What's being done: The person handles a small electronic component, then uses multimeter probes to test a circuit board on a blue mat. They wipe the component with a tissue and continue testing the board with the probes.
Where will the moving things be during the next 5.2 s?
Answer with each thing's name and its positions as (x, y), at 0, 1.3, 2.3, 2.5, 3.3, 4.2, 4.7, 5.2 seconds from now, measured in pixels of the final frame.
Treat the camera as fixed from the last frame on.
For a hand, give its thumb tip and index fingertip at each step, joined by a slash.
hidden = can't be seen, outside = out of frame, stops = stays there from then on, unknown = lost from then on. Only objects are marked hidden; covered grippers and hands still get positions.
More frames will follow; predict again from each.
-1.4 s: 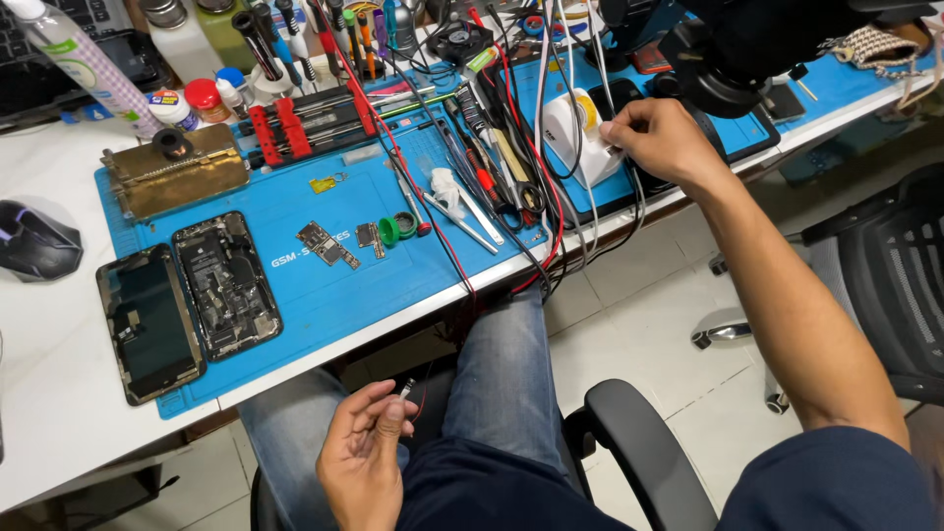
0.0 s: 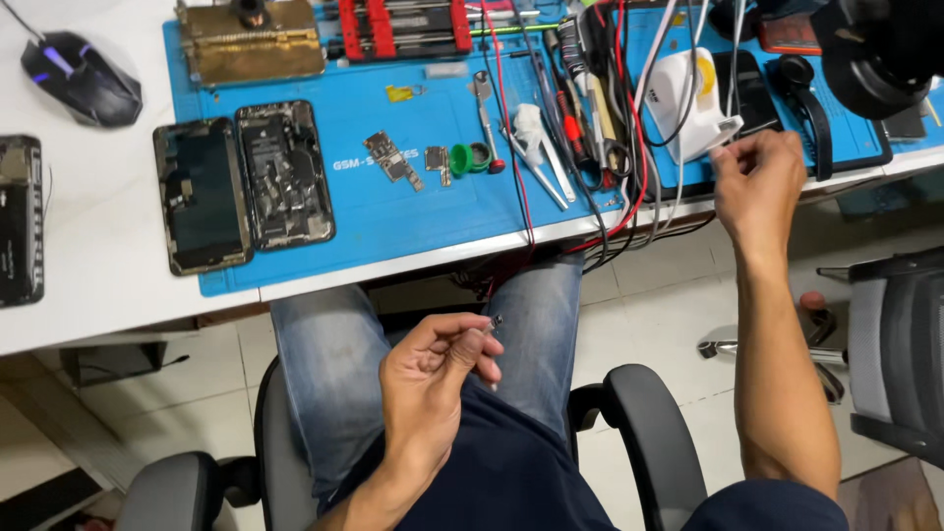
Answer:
small connector with thin red and black wires: (493, 322) (516, 354) (521, 344) (521, 343) (525, 345) (524, 344) (532, 353) (535, 355)
small piece of clear tape: (720, 153) (518, 363) (517, 352) (517, 351) (521, 353) (520, 352) (529, 362) (531, 365)
left hand: (479, 331)/(488, 324) (495, 362)/(487, 339) (502, 360)/(498, 344) (505, 365)/(505, 344) (506, 364)/(501, 345) (512, 364)/(515, 340) (520, 372)/(510, 341) (521, 374)/(512, 344)
right hand: (720, 148)/(726, 155) (521, 366)/(538, 373) (520, 355)/(540, 369) (522, 353)/(542, 367) (524, 357)/(548, 369) (526, 352)/(547, 364) (536, 371)/(550, 378) (537, 362)/(554, 373)

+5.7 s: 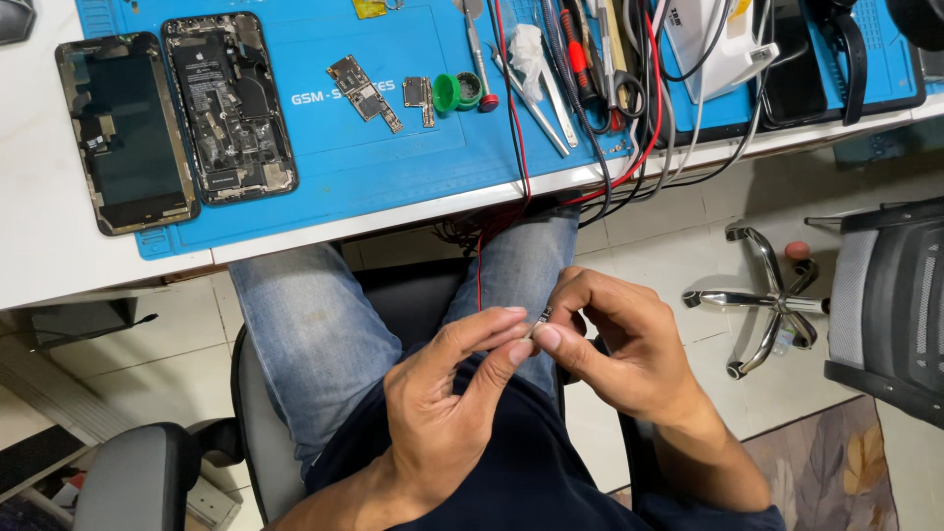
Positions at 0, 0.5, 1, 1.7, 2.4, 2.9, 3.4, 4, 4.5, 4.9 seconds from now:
small connector with thin red and black wires: (540, 320) (538, 320) (530, 318) (531, 356) (539, 353) (519, 322) (521, 333) (523, 360) (546, 347) (552, 350)
left hand: (524, 347)/(511, 313) (524, 346)/(516, 327) (505, 337)/(483, 319) (519, 359)/(500, 363) (541, 366)/(530, 346) (500, 339)/(501, 326) (503, 346)/(510, 342) (512, 372)/(515, 380) (531, 363)/(524, 357) (531, 383)/(534, 344)
right hand: (539, 326)/(563, 341) (540, 326)/(559, 334) (574, 312)/(571, 257) (558, 357)/(537, 338) (558, 346)/(554, 346) (536, 345)/(535, 333) (531, 342)/(536, 335) (541, 360)/(532, 348) (568, 343)/(577, 301) (565, 355)/(559, 348)

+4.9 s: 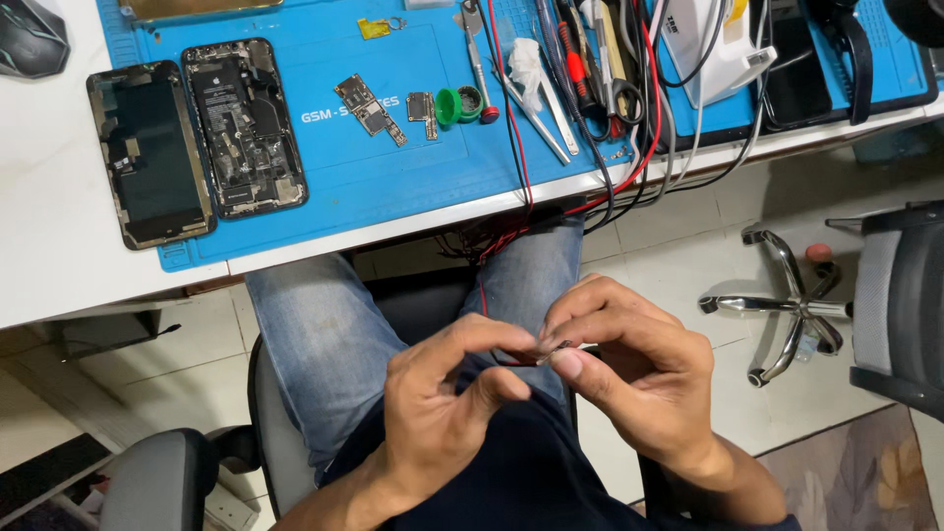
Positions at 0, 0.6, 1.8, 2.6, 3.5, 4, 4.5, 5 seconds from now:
small connector with thin red and black wires: (546, 353) (540, 356) (451, 333) (480, 315) (479, 342) (473, 350) (483, 363) (485, 363)
small piece of clear tape: hidden hidden hidden (473, 336) (473, 377) (481, 370) hidden hidden
left hand: (523, 385)/(530, 347) (526, 366)/(528, 356) (448, 343)/(452, 323) (504, 410)/(469, 370) (460, 341)/(461, 344) (455, 348)/(453, 350) (475, 369)/(469, 366) (482, 377)/(477, 365)
right hand: (558, 357)/(553, 351) (563, 358)/(558, 351) (463, 363)/(454, 345) (496, 330)/(485, 330) (483, 354)/(493, 354) (507, 377)/(516, 347) (506, 366)/(502, 355) (500, 363)/(498, 353)

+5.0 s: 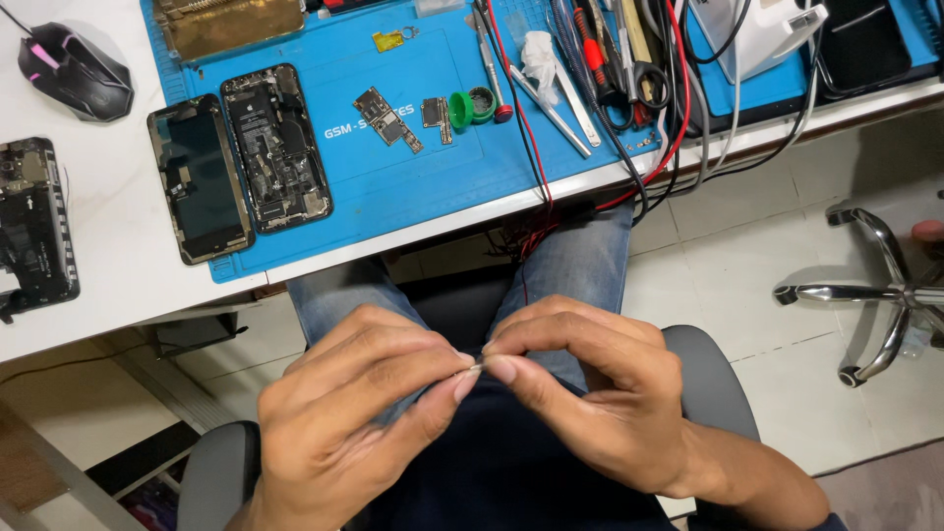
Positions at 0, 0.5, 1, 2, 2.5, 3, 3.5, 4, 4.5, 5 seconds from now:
small connector with thin red and black wires: (478, 366) (491, 379) (470, 311) (496, 338) (480, 330) (481, 324) (469, 295) (481, 304) (485, 310) (481, 318)
left hand: (472, 380)/(469, 368) (490, 388)/(484, 373) (455, 308)/(454, 319) (484, 345)/(475, 348) (464, 331)/(456, 339) (468, 316)/(468, 336) (463, 295)/(466, 313) (470, 296)/(476, 313) (472, 302)/(475, 323) (468, 325)/(469, 322)
right hand: (495, 366)/(495, 355) (483, 356)/(497, 383) (516, 314)/(495, 304) (517, 334)/(514, 334) (498, 360)/(518, 336) (507, 310)/(498, 331) (510, 285)/(484, 285) (499, 289)/(492, 289) (485, 318)/(501, 299) (494, 319)/(489, 324)

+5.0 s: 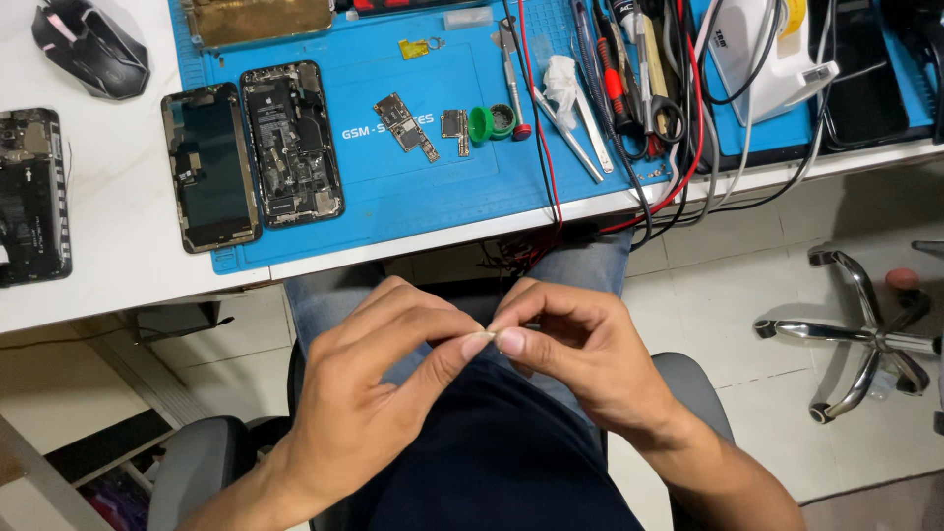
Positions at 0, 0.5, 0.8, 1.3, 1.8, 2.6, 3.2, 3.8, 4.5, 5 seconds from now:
small connector with thin red and black wires: (490, 335) (532, 323) (473, 311) (508, 347) (457, 338) (434, 297) (513, 279) (504, 279) (489, 278) (433, 294)
left hand: (480, 342)/(479, 339) (544, 337)/(543, 323) (487, 320)/(488, 336) (487, 412)/(499, 363) (459, 361)/(462, 377) (437, 304)/(444, 305) (488, 280)/(538, 277) (506, 284)/(503, 309) (507, 295)/(501, 317) (456, 304)/(450, 318)
right hand: (501, 337)/(494, 341) (545, 328)/(534, 322) (496, 356)/(488, 337) (524, 371)/(523, 355) (466, 390)/(470, 382) (448, 329)/(443, 351) (528, 331)/(516, 342) (507, 340)/(501, 342) (497, 341)/(492, 335) (823, 216)/(796, 218)

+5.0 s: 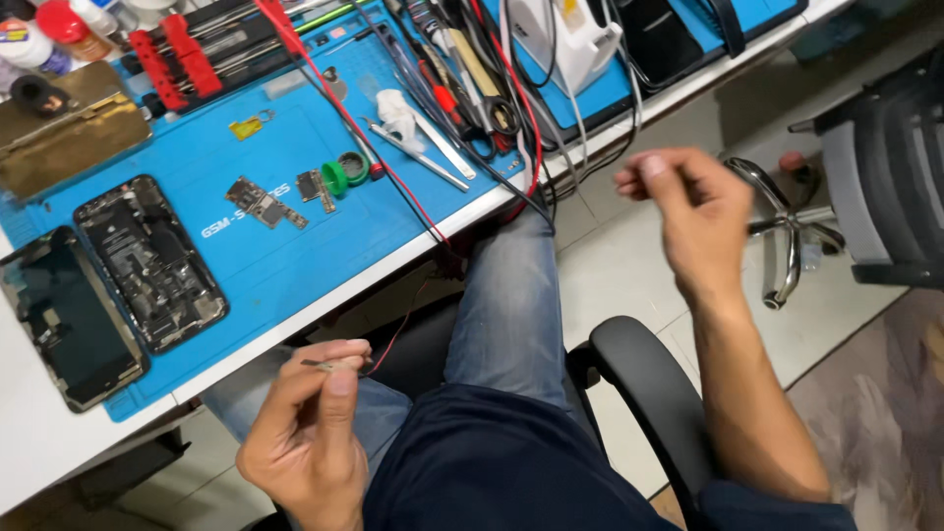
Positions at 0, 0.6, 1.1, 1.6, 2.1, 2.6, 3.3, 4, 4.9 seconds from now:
small connector with thin red and black wires: (320, 364) (351, 362) (364, 353) (377, 349) (307, 307) (279, 263) hidden hidden (272, 277)
red multimeter probe: hidden hidden (502, 302) (757, 251) (705, 281) (445, 250) (328, 248) (375, 261) (344, 259)
black multimeter probe: hidden hidden (500, 285) (616, 290) (693, 293) (425, 239) (304, 247) (270, 236) (225, 272)
left hand: (346, 364)/(349, 379) (368, 371)/(374, 377) (380, 363)/(385, 387) (393, 361)/(394, 384) (315, 325)/(323, 304) (269, 272)/(272, 281) (287, 291)/(289, 264) (280, 273)/(275, 272) (243, 291)/(265, 280)
right hand: (649, 157)/(632, 166) (432, 267)/(454, 250) (571, 234)/(572, 217) (750, 237)/(750, 237) (695, 243)/(646, 264) (414, 231)/(386, 226) (285, 268)/(282, 265) (339, 254)/(316, 246) (303, 263)/(307, 259)

